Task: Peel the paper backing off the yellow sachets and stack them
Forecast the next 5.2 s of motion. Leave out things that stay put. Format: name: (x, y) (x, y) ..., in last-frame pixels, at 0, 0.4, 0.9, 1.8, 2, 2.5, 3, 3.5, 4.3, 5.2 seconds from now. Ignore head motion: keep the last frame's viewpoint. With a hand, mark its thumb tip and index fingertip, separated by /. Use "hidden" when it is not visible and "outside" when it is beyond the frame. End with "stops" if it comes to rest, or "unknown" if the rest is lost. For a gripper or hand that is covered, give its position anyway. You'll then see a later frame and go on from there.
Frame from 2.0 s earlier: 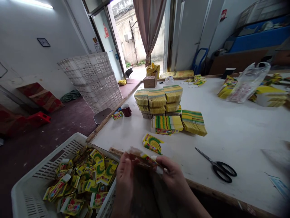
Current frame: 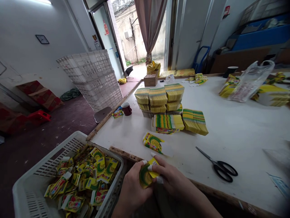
yellow printed packet: (148, 173) (148, 174) (144, 173) (109, 164) hidden hidden hidden hidden hidden hidden
yellow printed packet: (153, 142) (153, 142) (153, 142) (153, 142) (152, 142) (152, 142) (133, 164) (135, 175) (142, 165) (156, 175)
left hand: (152, 181)/(149, 164) (150, 184)/(147, 164) (146, 182)/(143, 164) (116, 168)/(104, 157) (123, 168)/(117, 158) (141, 177)/(139, 164) (122, 163)/(134, 151) (123, 176)/(140, 159) (130, 165)/(140, 159) (158, 186)/(150, 159)
right hand: (157, 177)/(150, 169) (155, 182)/(150, 174) (151, 180)/(146, 169) (159, 151)/(158, 140) (163, 148)/(158, 141) (163, 150)/(158, 141) (144, 175)/(147, 165) (146, 181)/(149, 168) (147, 176)/(146, 164) unknown

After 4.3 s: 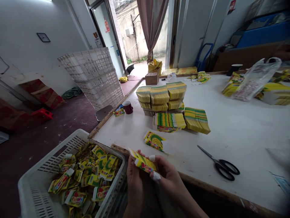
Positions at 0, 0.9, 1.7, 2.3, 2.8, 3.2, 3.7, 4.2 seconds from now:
yellow printed packet: (144, 163) (157, 172) (154, 167) (153, 172) (153, 169) (151, 175) (116, 159) (97, 185)
left hand: (131, 162)/(141, 157) (158, 184)/(150, 157) (157, 178)/(145, 157) (156, 181)/(152, 164) (154, 178)/(148, 160) (153, 184)/(150, 165) (121, 164)/(110, 152) (140, 171)/(138, 160)

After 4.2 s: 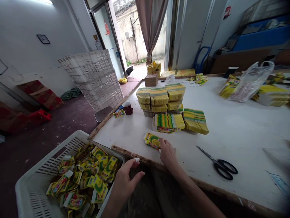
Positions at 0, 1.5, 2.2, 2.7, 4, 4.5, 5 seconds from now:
yellow printed packet: (153, 141) (146, 158) (150, 166) (157, 171) (111, 159) (104, 163) (104, 163)
yellow printed packet: hidden (155, 140) (155, 140) (155, 140) (155, 140) (151, 141) (139, 158)
left hand: (141, 171)/(139, 160) (132, 159)/(137, 154) (155, 177)/(146, 156) (159, 181)/(154, 160) (123, 162)/(113, 151) (145, 171)/(139, 153) (125, 163)/(136, 153)
right hand: (164, 149)/(159, 143) (148, 169)/(147, 161) (159, 166)/(159, 150) (154, 164)/(149, 153) (165, 148)/(161, 142) (160, 151)/(160, 139) (145, 175)/(145, 159)

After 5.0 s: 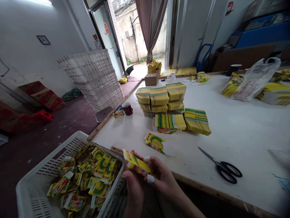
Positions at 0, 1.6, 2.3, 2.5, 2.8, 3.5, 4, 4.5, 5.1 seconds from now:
yellow printed packet: (137, 163) (157, 183) (151, 177) (154, 181) (156, 184) hidden hidden hidden hidden
yellow printed packet: (155, 142) (155, 142) (155, 142) (155, 142) (155, 142) (153, 142) (145, 154) (139, 167) (142, 172)
left hand: (124, 167)/(136, 156) (158, 194)/(154, 170) (157, 187)/(149, 165) (156, 191)/(151, 166) (158, 196)/(153, 170) (133, 167)/(129, 158) (145, 168)/(143, 155) (129, 166)/(140, 157) (143, 181)/(133, 151)
right hand: (145, 179)/(144, 162) (156, 175)/(148, 160) (159, 182)/(152, 179) (163, 189)/(154, 181) (163, 192)/(156, 184) (165, 150)/(160, 144) (154, 166)/(155, 152) (144, 186)/(147, 167) (158, 169)/(150, 168)

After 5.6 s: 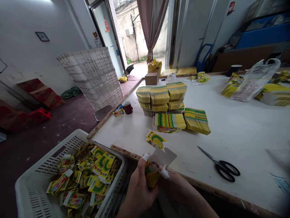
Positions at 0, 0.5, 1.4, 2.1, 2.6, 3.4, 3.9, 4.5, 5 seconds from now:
yellow printed packet: (155, 170) (158, 178) (149, 175) (106, 165) stops
yellow printed packet: (156, 140) (156, 140) (156, 140) (153, 139) (154, 141) (134, 166) (148, 160) (146, 163) (147, 169)
left hand: (156, 181)/(146, 155) (158, 190)/(156, 166) (154, 185)/(148, 165) (130, 162)/(125, 153) (142, 167)/(139, 158) (123, 168)/(135, 154) (143, 157)/(144, 153) (139, 158)/(137, 154) (153, 185)/(145, 153)

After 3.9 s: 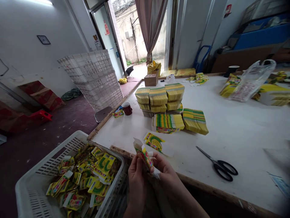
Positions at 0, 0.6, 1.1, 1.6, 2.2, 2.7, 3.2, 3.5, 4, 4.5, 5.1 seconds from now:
yellow printed packet: (145, 159) (144, 162) (144, 168) (158, 172) (148, 170) (148, 173) (147, 172) (108, 155) (99, 166) stops
yellow printed packet: (155, 142) (155, 142) (155, 142) (155, 142) (155, 142) (155, 142) (155, 142) (155, 142) (152, 143) (132, 161) (146, 161)
left hand: (141, 157)/(143, 153) (137, 158)/(136, 154) (151, 184)/(144, 153) (157, 184)/(155, 163) (152, 176)/(144, 159) (152, 183)/(144, 160) (145, 179)/(139, 159) (120, 160)/(108, 151) (139, 168)/(136, 158) (120, 159)/(132, 153) (133, 157)/(135, 153)
right hand: (149, 168)/(146, 157) (152, 165)/(147, 167) (153, 174)/(145, 168) (155, 164)/(146, 154) (152, 174)/(147, 160) (153, 182)/(148, 172) (150, 178)/(150, 154) (161, 147)/(159, 141) (163, 151)/(158, 144) (142, 179)/(143, 161) (156, 162)/(151, 162)

